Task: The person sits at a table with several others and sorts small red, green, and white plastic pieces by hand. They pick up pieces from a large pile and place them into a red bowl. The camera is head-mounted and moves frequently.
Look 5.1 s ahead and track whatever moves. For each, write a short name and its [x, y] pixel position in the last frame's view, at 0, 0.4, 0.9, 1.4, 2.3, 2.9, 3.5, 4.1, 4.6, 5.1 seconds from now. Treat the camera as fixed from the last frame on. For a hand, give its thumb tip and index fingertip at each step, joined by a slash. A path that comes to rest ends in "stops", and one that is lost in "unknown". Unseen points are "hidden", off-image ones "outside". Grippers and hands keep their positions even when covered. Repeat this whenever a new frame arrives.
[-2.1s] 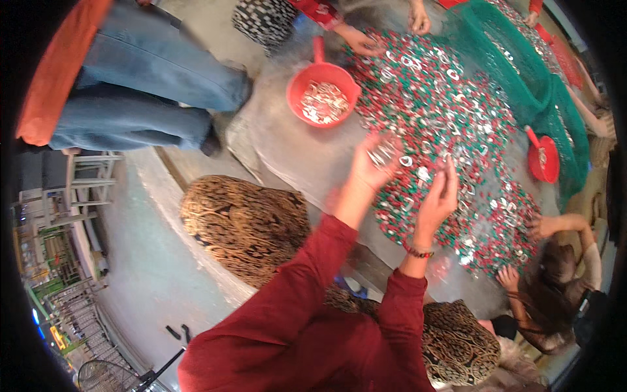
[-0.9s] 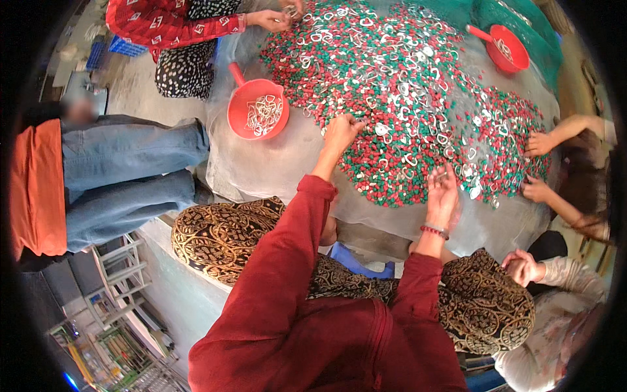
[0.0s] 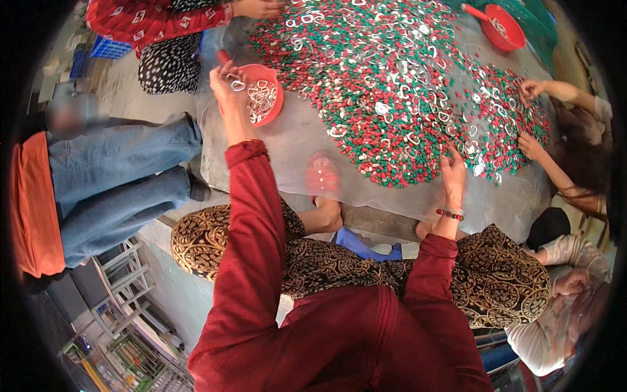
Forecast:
handful of silver D-rings: hidden hidden hidden hidden [434, 149] [440, 150] [426, 162] [434, 164] [433, 164] [437, 168]
silver D-ring: hidden hidden hidden hidden [405, 156] [402, 117] hidden hidden hidden hidden
left hand: [220, 68]/[232, 64] [375, 135]/[373, 125] [376, 157]/[377, 140] [387, 135]/[382, 133] [396, 160]/[395, 156] [387, 104]/[395, 119] [397, 128]/[392, 119] [435, 152]/[428, 137] [341, 135]/[329, 130] [352, 122]/[345, 121]
right hand: [441, 155]/[447, 144] [428, 155]/[430, 147] [407, 142]/[407, 131] [426, 148]/[424, 144] [434, 150]/[433, 141] [449, 146]/[447, 139] [434, 148]/[428, 145] [448, 151]/[431, 137] [447, 152]/[441, 146] [442, 160]/[445, 136]

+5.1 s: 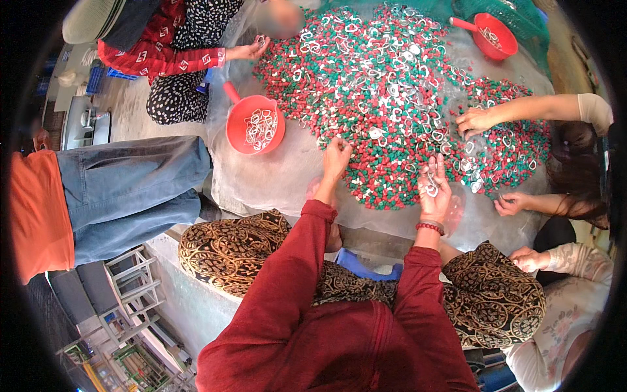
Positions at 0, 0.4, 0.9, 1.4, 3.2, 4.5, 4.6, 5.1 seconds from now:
handful of silver D-rings: [431, 185] [417, 180] [422, 180] [418, 184] [436, 193] [439, 192] [441, 193] [437, 190]
left hand: [349, 147]/[343, 146] [358, 142]/[355, 131] [366, 141]/[364, 132] [417, 161]/[421, 149] [401, 143]/[401, 139] [437, 151]/[430, 145] [431, 151]/[422, 145] [399, 137]/[395, 133]
right hand: [435, 177]/[438, 153] [433, 166]/[418, 152] [432, 168]/[423, 157] [438, 174]/[424, 162] [447, 181]/[442, 171] [452, 181]/[446, 181] [455, 184]/[450, 184] [449, 183]/[445, 173]

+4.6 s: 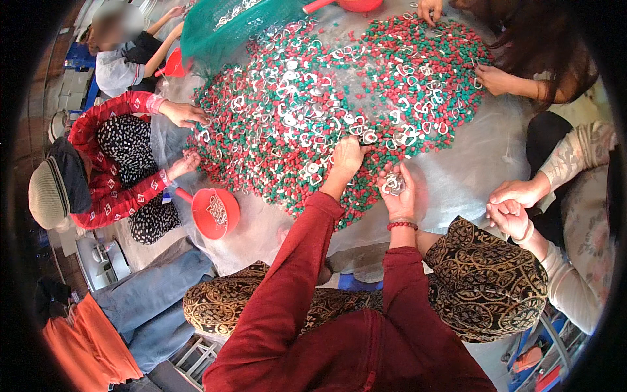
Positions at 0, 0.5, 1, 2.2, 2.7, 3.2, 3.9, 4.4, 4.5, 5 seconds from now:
handful of silver D-rings: [393, 183] [385, 182] [384, 185] [382, 179] [378, 175] [374, 175] [392, 179] [386, 179] stops
left hand: [366, 146]/[356, 145] [327, 154]/[322, 151] [332, 146]/[320, 132] [339, 140]/[333, 135] [359, 115]/[360, 103] [336, 148]/[339, 140] [347, 156]/[345, 147] [339, 142]/[343, 142] [340, 145]/[342, 147] [315, 162]/[313, 158]
right hand: [404, 165]/[397, 169] [394, 168]/[385, 161] [387, 167]/[378, 167] [396, 163]/[385, 161] [388, 160]/[377, 157] [386, 162]/[375, 156] [403, 166]/[395, 169] [398, 164]/[391, 167] [395, 165]/[387, 166] [392, 162]/[384, 162]

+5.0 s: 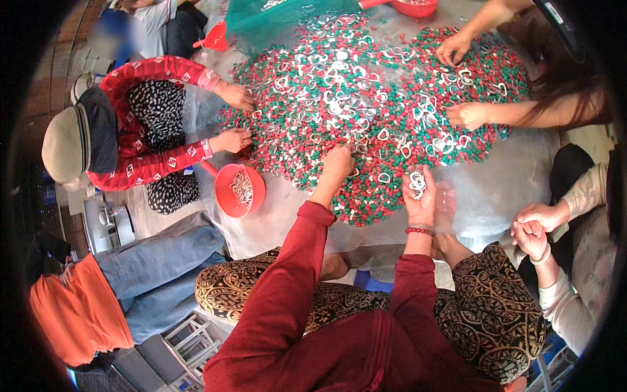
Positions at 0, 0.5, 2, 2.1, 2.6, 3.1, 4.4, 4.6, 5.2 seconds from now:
handful of silver D-rings: [417, 183] [418, 182] [432, 184] [431, 183] [427, 182] [429, 179] [387, 171] [387, 175] [370, 188]
left hand: [350, 156]/[347, 151] [354, 149]/[350, 145] [377, 115]/[373, 114] [372, 116]/[369, 114] [392, 167]/[393, 148] [352, 176]/[336, 164] [340, 168]/[336, 157] [303, 162]/[297, 159] [294, 153]/[291, 149]
right hand: [426, 167]/[419, 167] [429, 164]/[420, 164] [445, 175]/[439, 171] [445, 174]/[438, 169] [441, 172]/[435, 164] [445, 168]/[436, 164] [394, 152]/[385, 151] [389, 157]/[379, 159] [371, 168]/[364, 167]

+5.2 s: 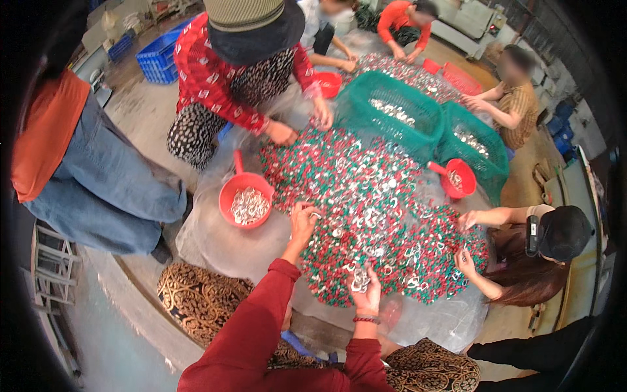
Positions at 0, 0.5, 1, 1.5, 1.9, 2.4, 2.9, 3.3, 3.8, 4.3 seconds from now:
handful of silver D-rings: [361, 281] [367, 281] [371, 264] hidden hidden hidden hidden hidden hidden hidden
left hand: [317, 217]/[318, 212] [354, 223]/[353, 219] [357, 235]/[358, 226] [317, 221]/[314, 212] [336, 250]/[337, 245] [343, 259]/[343, 254] [403, 145]/[397, 139] [360, 279]/[367, 276] [334, 252]/[338, 254] [347, 257]/[343, 251]
right hand: [371, 269]/[367, 265] [381, 267]/[372, 264] [383, 254]/[376, 249] [440, 143]/[438, 141] [459, 259]/[455, 257] [421, 288]/[423, 281] [410, 282]/[411, 276] [415, 284]/[419, 279] [381, 274]/[382, 272] [389, 292]/[392, 286]

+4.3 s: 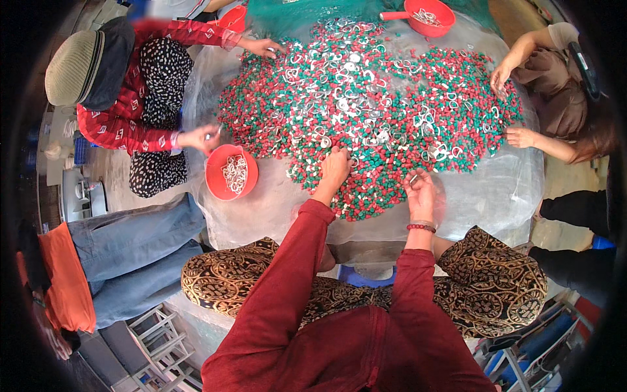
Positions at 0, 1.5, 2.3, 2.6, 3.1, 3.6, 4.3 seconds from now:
left hand: [353, 161]/[345, 157] [365, 161]/[361, 156] [391, 156]/[393, 150] [372, 138]/[374, 127] [372, 136]/[369, 131] [385, 127]/[389, 120] [376, 135]/[381, 129]
right hand: [415, 175]/[416, 167] [420, 176]/[413, 167] [420, 178]/[420, 168] [426, 174]/[424, 162] [430, 170]/[420, 154] [428, 167]/[419, 157] [425, 171]/[420, 160]

